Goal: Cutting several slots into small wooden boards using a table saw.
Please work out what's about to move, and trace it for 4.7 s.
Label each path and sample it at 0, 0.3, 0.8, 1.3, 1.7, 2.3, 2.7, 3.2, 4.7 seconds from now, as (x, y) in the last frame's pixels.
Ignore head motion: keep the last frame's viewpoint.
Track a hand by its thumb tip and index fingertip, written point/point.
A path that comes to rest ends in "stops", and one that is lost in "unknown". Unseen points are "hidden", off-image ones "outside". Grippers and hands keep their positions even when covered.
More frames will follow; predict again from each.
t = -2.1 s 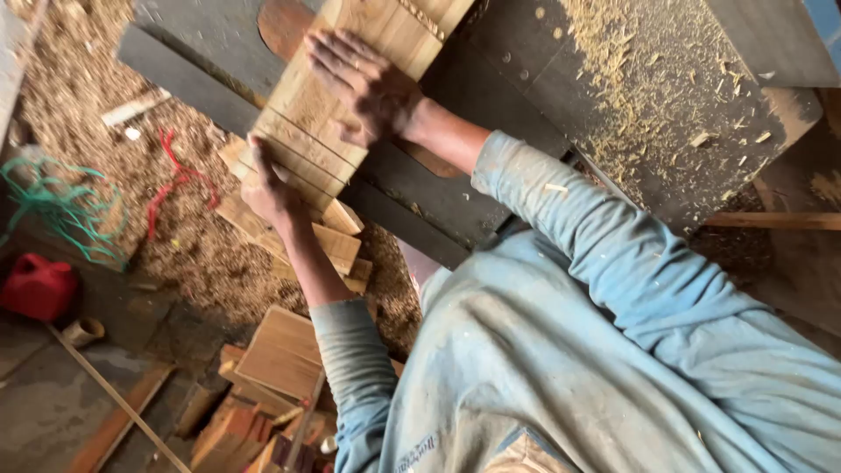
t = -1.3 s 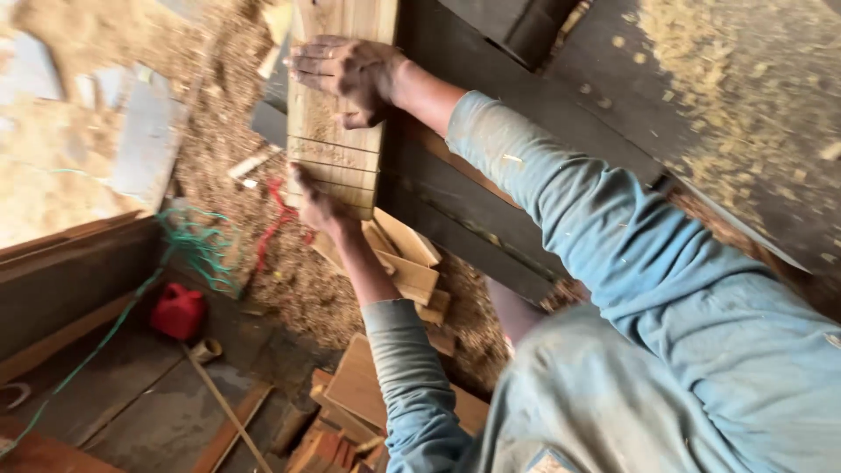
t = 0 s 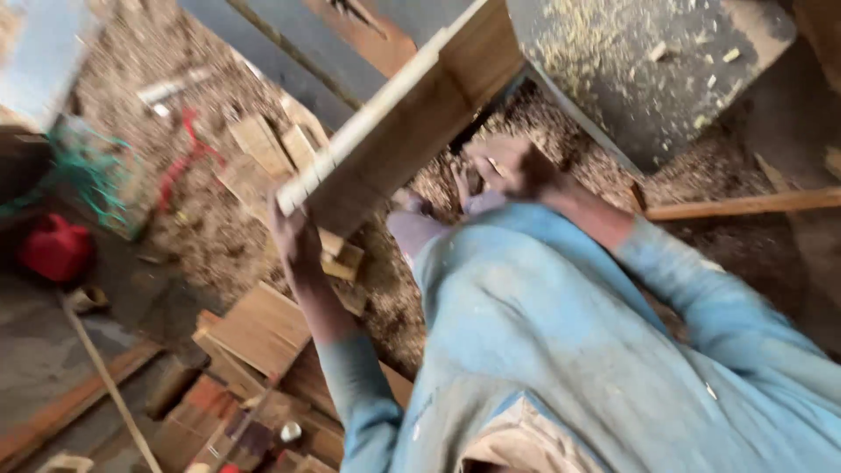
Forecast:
slotted light wooden board: (405, 121) (425, 95) (411, 73) (391, 55) (371, 41) (347, 48) (358, 50) (371, 39) (377, 40)
left hand: (305, 196)/(310, 181) (319, 138)/(332, 152) (303, 113)/(321, 132) (301, 117)/(323, 140) (304, 125)/(307, 151) (286, 119)/(292, 137) (270, 110)/(287, 127) (275, 113)/(291, 131) (273, 103)/(302, 139)
right hand: (479, 157)/(470, 150) (433, 122)/(420, 89) (386, 93)/(378, 45) (366, 87)/(355, 35) (348, 96)/(341, 37) (339, 98)/(330, 42) (334, 93)/(324, 31) (336, 85)/(326, 27) (345, 74)/(338, 10)

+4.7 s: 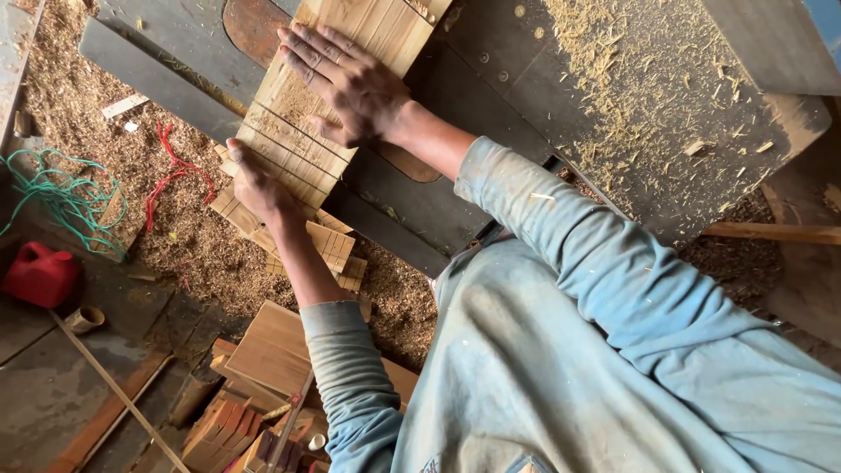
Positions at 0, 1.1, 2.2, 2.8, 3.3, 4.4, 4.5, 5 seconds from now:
slotted light wooden board: (339, 68) (298, 32) (324, 241) (341, 229) (339, 228) (344, 253) (338, 249) (352, 264)
left hand: (227, 148)/(266, 181) (216, 135)/(215, 133) (324, 328)/(348, 319) (304, 313)/(323, 301) (294, 316)/(321, 297) (230, 348)/(234, 310) (231, 337)/(237, 293) (294, 246)/(293, 224)
right hand: (305, 117)/(287, 43) (282, 90)/(237, 9) (506, 267)/(500, 240) (549, 254)/(548, 225) (534, 256)/(528, 225) (386, 277)/(315, 261) (378, 261)/(323, 262) (385, 302)/(367, 241)

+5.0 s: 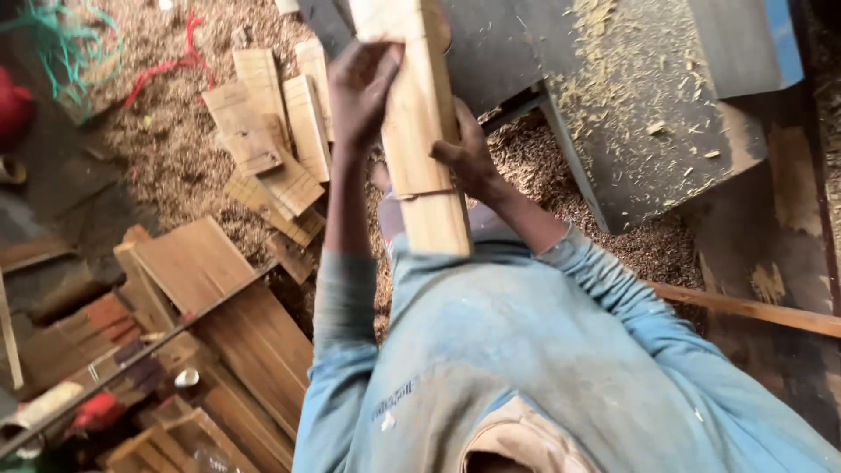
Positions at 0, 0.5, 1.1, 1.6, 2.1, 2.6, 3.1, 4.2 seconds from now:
slotted light wooden board: (414, 105) (463, 111) (431, 84) (431, 61) (430, 48) (436, 41) (430, 39) (445, 29)
left hand: (383, 52)/(386, 41) (330, 197)/(363, 169) (328, 116)/(330, 120) (323, 78)/(333, 111) (321, 68)/(333, 98) (320, 66)/(322, 112) (295, 75)/(316, 93) (330, 43)/(342, 89)
right hand: (427, 148)/(430, 101) (463, 159)/(466, 156) (423, 105)/(432, 49) (417, 79)/(430, 12) (413, 68)/outside (417, 55)/outside (414, 53)/outside (429, 47)/outside

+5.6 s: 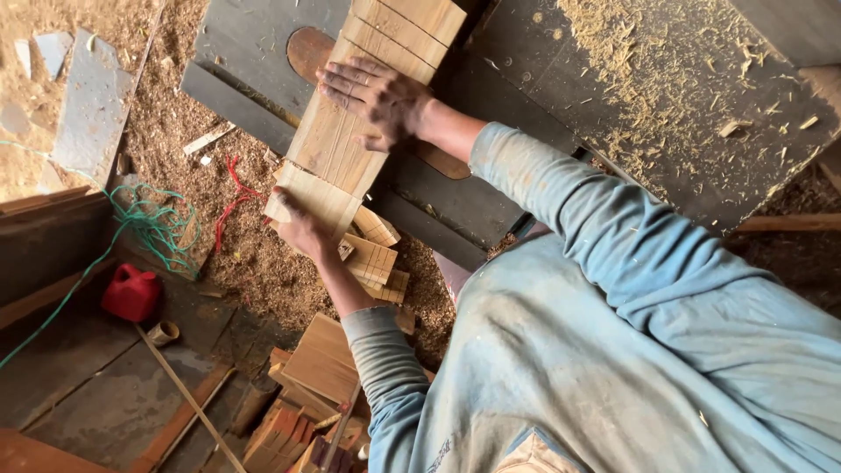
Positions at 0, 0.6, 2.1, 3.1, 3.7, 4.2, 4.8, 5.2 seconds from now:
slotted light wooden board: (365, 108) (364, 104) (342, 86) (387, 130) (377, 119) (373, 117) (370, 112) (369, 108)
left hand: (278, 189)/(288, 198) (275, 188)/(293, 205) (264, 171)/(269, 167) (310, 192)/(321, 200) (299, 189)/(323, 204) (295, 188)/(316, 197) (290, 185)/(316, 200) (291, 182)/(310, 188)
right hand: (359, 143)/(325, 83) (359, 138)/(327, 76) (337, 126)/(311, 60) (372, 151)/(358, 102) (363, 140)/(344, 91) (361, 141)/(339, 86) (358, 134)/(331, 86) (355, 134)/(329, 90)

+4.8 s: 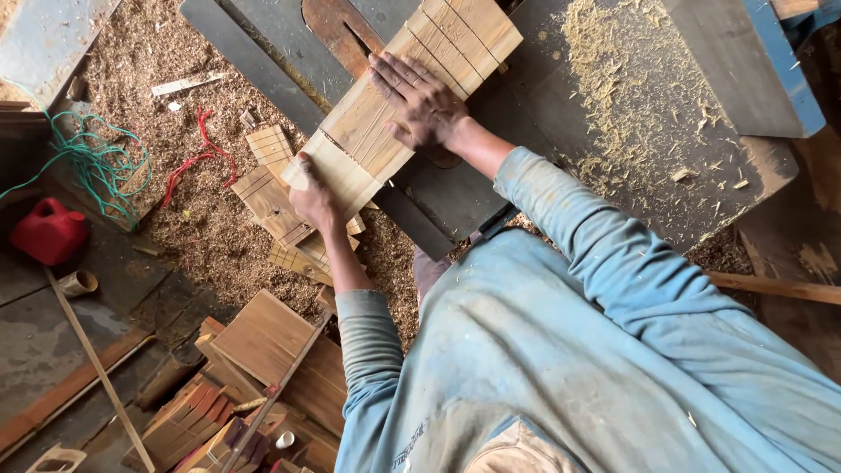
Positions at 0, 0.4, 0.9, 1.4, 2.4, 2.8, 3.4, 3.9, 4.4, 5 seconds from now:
slotted light wooden board: (401, 105) (402, 101) (403, 94) (403, 80) (436, 214) (440, 187) (419, 142) (406, 141) (404, 133) (399, 129)
left hand: (301, 155)/(321, 177) (304, 153)/(318, 164) (304, 148)/(321, 170) (297, 147)/(315, 172) (358, 244)/(367, 258) (346, 226)/(360, 234) (328, 188)/(340, 213) (319, 181)/(333, 193) (318, 171)/(336, 198) (311, 167)/(327, 186)
right hand: (386, 123)/(373, 69) (384, 122)/(369, 73) (387, 112)/(368, 66) (385, 106)/(367, 61) (418, 244)/(411, 201) (425, 210)/(417, 165) (403, 166)/(390, 116) (398, 156)/(384, 105) (395, 146)/(381, 94) (398, 139)/(383, 87)

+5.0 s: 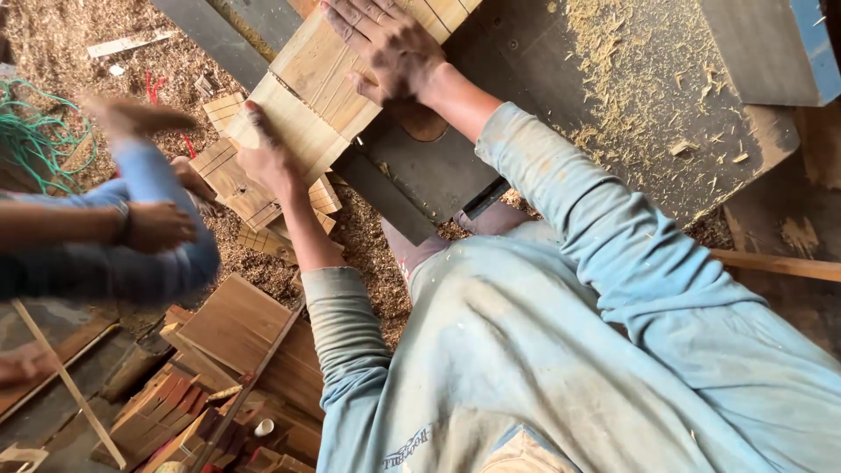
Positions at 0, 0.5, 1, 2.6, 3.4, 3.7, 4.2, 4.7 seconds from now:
slotted light wooden board: (355, 59) (344, 58) (340, 53) (310, 2) (442, 159) (426, 126) (428, 124) (422, 90)
left hand: (249, 106)/(273, 132) (242, 104)/(267, 125) (240, 100)/(266, 122) (202, 103)/(233, 130) (335, 203)/(340, 208) (322, 169)/(324, 191) (329, 172)/(317, 159) (310, 155)/(321, 164)

